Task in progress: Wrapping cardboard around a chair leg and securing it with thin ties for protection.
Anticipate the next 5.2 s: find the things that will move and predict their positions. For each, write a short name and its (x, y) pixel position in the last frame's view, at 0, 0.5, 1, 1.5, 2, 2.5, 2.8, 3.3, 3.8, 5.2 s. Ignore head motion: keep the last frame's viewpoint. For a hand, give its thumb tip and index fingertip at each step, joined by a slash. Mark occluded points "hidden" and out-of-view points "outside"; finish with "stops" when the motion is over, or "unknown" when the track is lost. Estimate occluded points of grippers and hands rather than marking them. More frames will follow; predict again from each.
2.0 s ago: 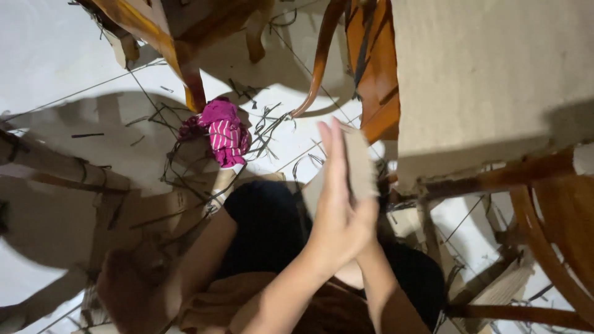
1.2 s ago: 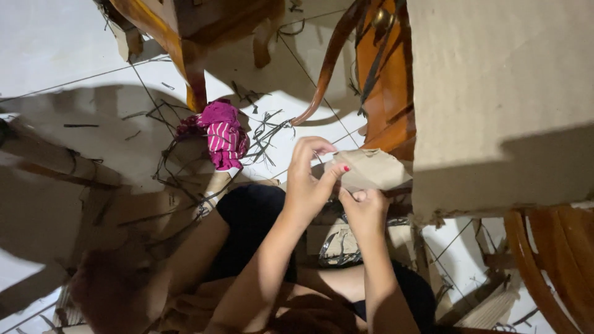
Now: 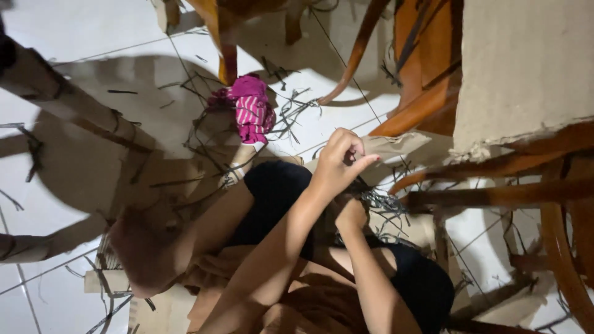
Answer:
small corrugated cardboard piece: (376, 153) (375, 153) (379, 153) (379, 152) (382, 153) (373, 151) (375, 150) (369, 151) (365, 154) (354, 137)
thin black tie: hidden hidden (369, 185) (387, 186) (408, 170) (426, 148) (423, 149) (400, 143) (384, 152) (407, 144)
left hand: (379, 156)/(361, 152) (376, 157)/(359, 154) (377, 157)/(359, 156) (376, 155)/(361, 160) (375, 155)/(368, 161) (369, 154)/(354, 152) (369, 155)/(349, 148) (358, 144)/(352, 147) (355, 148)/(350, 137) (355, 138)/(332, 130)
right hand: (337, 203)/(342, 206) (333, 195)/(336, 187) (370, 193)/(364, 200) (398, 185)/(386, 195) (414, 184)/(417, 176) (432, 173)/(447, 167) (428, 172)/(443, 163) (389, 150)/(396, 140) (366, 149)/(379, 138) (421, 156)/(432, 144)

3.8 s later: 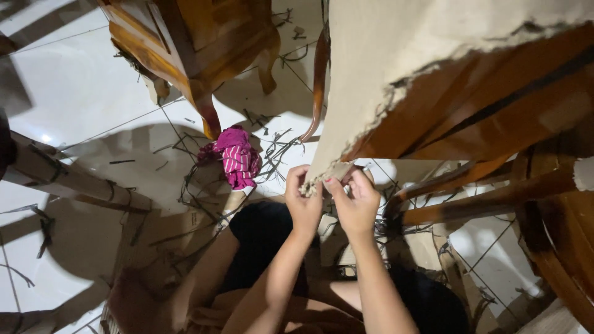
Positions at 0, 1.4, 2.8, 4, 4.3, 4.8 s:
small corrugated cardboard piece: (329, 183) (314, 169) (312, 161) (303, 177) (301, 175) (299, 170)
thin black tie: (345, 178) (367, 167) (304, 162) (281, 147) (280, 155) (295, 180)
left hand: (319, 179)/(312, 170) (315, 169)/(293, 166) (308, 172)/(300, 146) (240, 141)/(240, 130) (249, 149)/(249, 136) (280, 170)/(277, 143)
right hand: (328, 178)/(338, 165) (382, 176)/(389, 163) (302, 165)/(302, 159) (302, 168)/(310, 155) (303, 171)/(302, 153) (301, 169)/(294, 166)

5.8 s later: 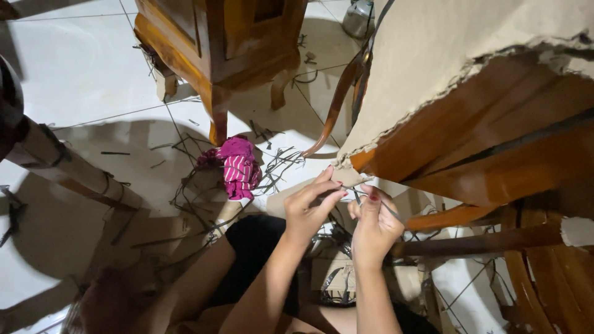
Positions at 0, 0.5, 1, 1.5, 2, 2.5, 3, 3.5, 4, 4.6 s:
thin black tie: (356, 195) (354, 204) (370, 192) (366, 193) (352, 197) (345, 198) (351, 195) (348, 188) (351, 185) (346, 190)
left hand: (346, 191)/(340, 185) (344, 189)/(344, 189) (360, 192)/(363, 190) (350, 195)/(360, 192) (346, 194)/(355, 189) (348, 192)/(352, 193) (351, 198)/(350, 195) (346, 196)/(344, 192) (343, 192)/(340, 189) (320, 176)/(319, 183)
right hand: (375, 193)/(361, 187) (352, 215)/(358, 212) (381, 202)/(374, 204) (357, 212)/(356, 204) (362, 210)/(359, 200) (351, 206)/(350, 197) (361, 203)/(357, 187) (358, 193)/(366, 195) (370, 193)/(371, 190) (372, 205)/(376, 208)

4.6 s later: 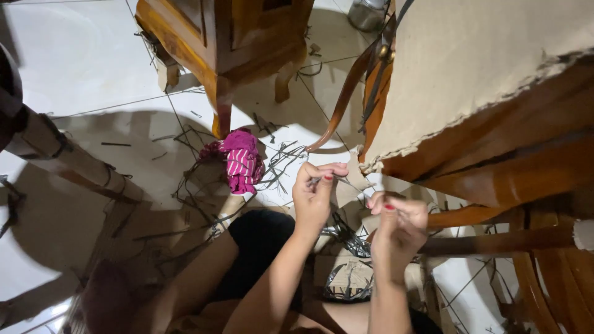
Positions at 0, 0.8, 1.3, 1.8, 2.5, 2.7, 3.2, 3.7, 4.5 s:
left hand: (328, 173)/(327, 180) (318, 164)/(318, 166) (354, 180)/(354, 178) (355, 188)/(354, 185) (353, 182)/(350, 190) (354, 179)/(346, 176) (351, 191)/(343, 161) (351, 190)/(341, 172) (349, 180)/(345, 182)
right hand: (381, 203)/(386, 206) (369, 185)/(359, 190) (368, 179)/(357, 183) (363, 218)/(364, 221) (361, 188)/(357, 189) (363, 188)/(353, 189) (364, 181)/(357, 182) (358, 185)/(353, 184) (358, 187)/(369, 177)

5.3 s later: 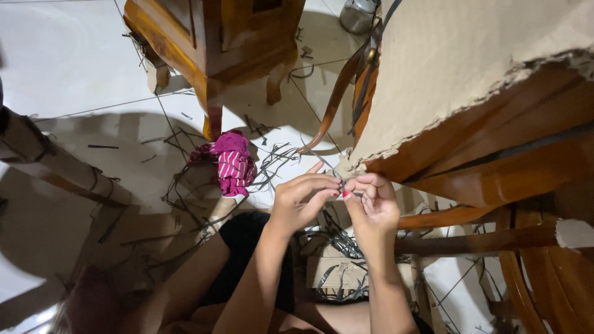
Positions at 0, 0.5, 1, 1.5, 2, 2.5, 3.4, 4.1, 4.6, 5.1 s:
thin black tie: hidden hidden hidden hidden hidden hidden (348, 256) (353, 262) (354, 289) (360, 269)
bundle of black ties: (343, 241) (343, 241) (343, 241) (343, 241) (343, 241) (343, 241) (343, 241) (370, 249) (379, 245) (359, 244)
left hand: (338, 190)/(339, 188) (340, 189)/(340, 187) (334, 188)/(333, 192) (341, 188)/(333, 178) (325, 178)/(307, 189) (315, 177)/(297, 179) (321, 286)/(321, 278) (360, 257)/(361, 250) (358, 242)/(357, 246) (347, 259)/(343, 263)
right hand: (346, 190)/(362, 178) (348, 194)/(358, 185) (345, 193)/(355, 187) (345, 191)/(353, 185) (363, 188)/(363, 190) (357, 191)/(365, 188) (343, 255)/(351, 254) (348, 266)/(353, 257) (349, 277)/(349, 271) (373, 279)/(365, 283)

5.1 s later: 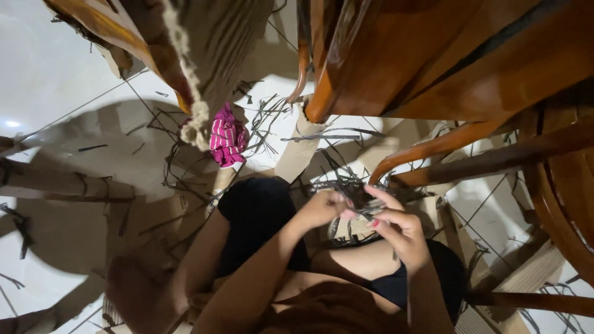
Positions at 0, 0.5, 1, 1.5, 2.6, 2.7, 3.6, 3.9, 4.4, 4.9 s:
small corrugated cardboard piece: (299, 151) (299, 151) (299, 151) (299, 151) (310, 134) (312, 134) (310, 141) (309, 138) (309, 139) (302, 136)
thin black tie: (362, 212) (345, 190) (374, 190) (344, 188) (356, 128) (353, 127) (328, 151) (329, 152) (311, 169) (296, 158)
bundle of black ties: (351, 190) (337, 216) (337, 216) (337, 216) (337, 216) (337, 216) (337, 216) (337, 216) hidden hidden
left hand: (350, 203)/(348, 208) (343, 208)/(340, 211) (361, 179)/(368, 181) (322, 173)/(326, 169) (321, 153)/(302, 138) (322, 154)/(303, 139) (290, 145)/(300, 149) (299, 147)/(295, 138) (306, 157)/(296, 137) (287, 157)/(290, 155)
right hand: (370, 224)/(363, 228) (370, 197)/(362, 185) (393, 201)/(404, 194) (370, 205)/(364, 196) (382, 152)/(381, 144) (371, 148)/(372, 141) (322, 151)/(316, 146) (336, 160)/(335, 145) (313, 168)/(303, 153) (307, 151)/(315, 148)

